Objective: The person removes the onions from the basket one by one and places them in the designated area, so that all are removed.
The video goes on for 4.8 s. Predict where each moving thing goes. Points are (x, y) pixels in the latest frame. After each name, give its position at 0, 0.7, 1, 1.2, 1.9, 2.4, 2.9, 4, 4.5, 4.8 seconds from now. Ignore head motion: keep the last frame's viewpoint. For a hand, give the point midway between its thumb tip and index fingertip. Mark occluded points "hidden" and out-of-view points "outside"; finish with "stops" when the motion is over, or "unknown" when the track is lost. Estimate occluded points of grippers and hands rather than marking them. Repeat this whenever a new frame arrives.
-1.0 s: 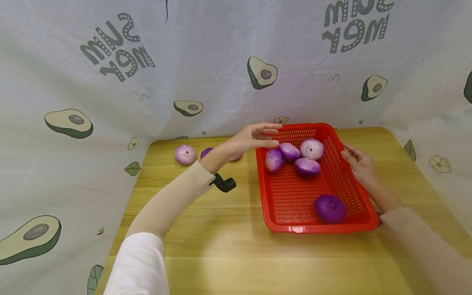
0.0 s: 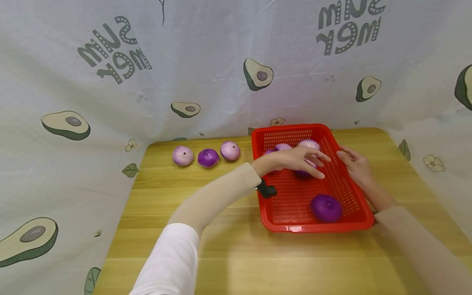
dark purple onion: (326, 208) (326, 208) (326, 208) (326, 208) (327, 209) (326, 209) (327, 204) (279, 154) (234, 147) (218, 150)
left hand: (337, 170) (344, 185) (348, 194) (349, 199) (346, 207) (345, 208) (346, 203) (290, 147) (243, 140) (226, 143)

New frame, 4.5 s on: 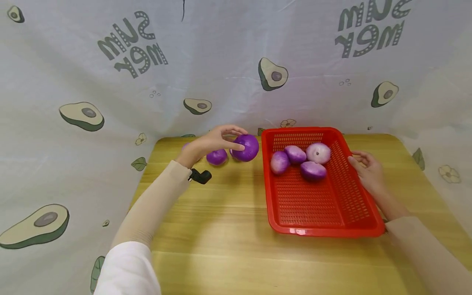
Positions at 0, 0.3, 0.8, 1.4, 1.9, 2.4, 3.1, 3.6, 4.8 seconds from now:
dark purple onion: (245, 147) (228, 149) (207, 161) (197, 166) (195, 168) (196, 171) (199, 171) stops
left hand: (254, 141) (236, 143) (214, 155) (204, 160) (201, 163) (204, 167) (202, 167) (204, 155) (286, 136)

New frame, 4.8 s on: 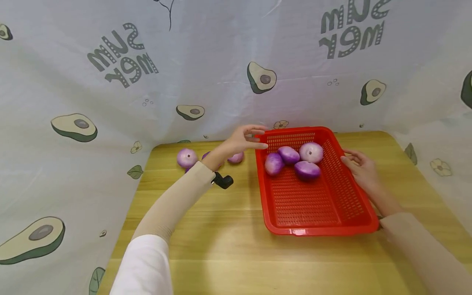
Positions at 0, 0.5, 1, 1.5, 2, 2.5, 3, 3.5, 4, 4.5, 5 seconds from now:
pale pink and purple onion: (308, 170) (308, 170) (308, 170) (310, 171) (312, 172) (315, 174) (325, 172) (318, 168) (289, 162) (253, 160) (232, 163)
left hand: (276, 137) (303, 145) (319, 155) (327, 164) (327, 170) (332, 174) (339, 170) (331, 165) (300, 158) (263, 159) (240, 161)

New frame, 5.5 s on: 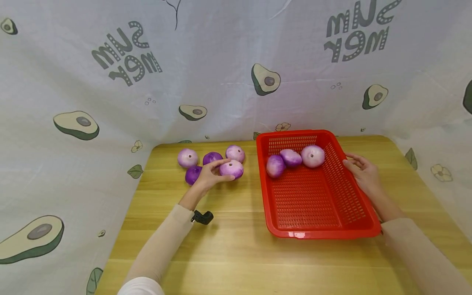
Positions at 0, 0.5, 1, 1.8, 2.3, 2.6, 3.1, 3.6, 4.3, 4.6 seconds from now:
left hand: (240, 169) (240, 171) (239, 171) (237, 163) (260, 150) (274, 148) (288, 153) (293, 159) (290, 163) (290, 164)

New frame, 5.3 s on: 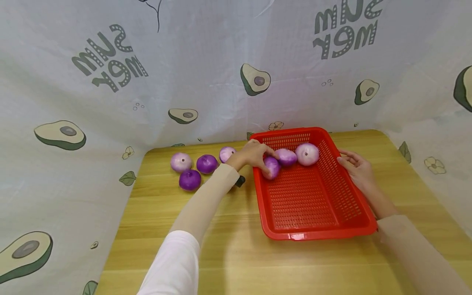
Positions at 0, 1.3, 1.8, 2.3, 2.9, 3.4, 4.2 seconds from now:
mottled violet onion: (271, 168) (273, 155) (256, 151) (223, 154) (181, 167) (166, 179) (164, 187)
left hand: (285, 167) (282, 151) (263, 146) (229, 150) (186, 165) (170, 178) (169, 187)

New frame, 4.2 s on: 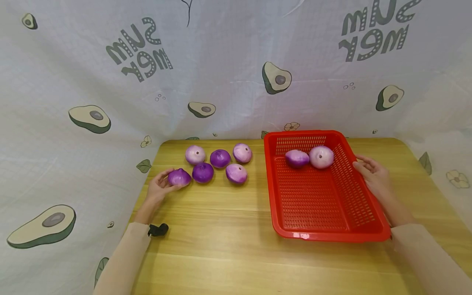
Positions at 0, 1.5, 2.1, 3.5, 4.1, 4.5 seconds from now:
left hand: (184, 179) (189, 164) (234, 147) (306, 135) (310, 144) (312, 146)

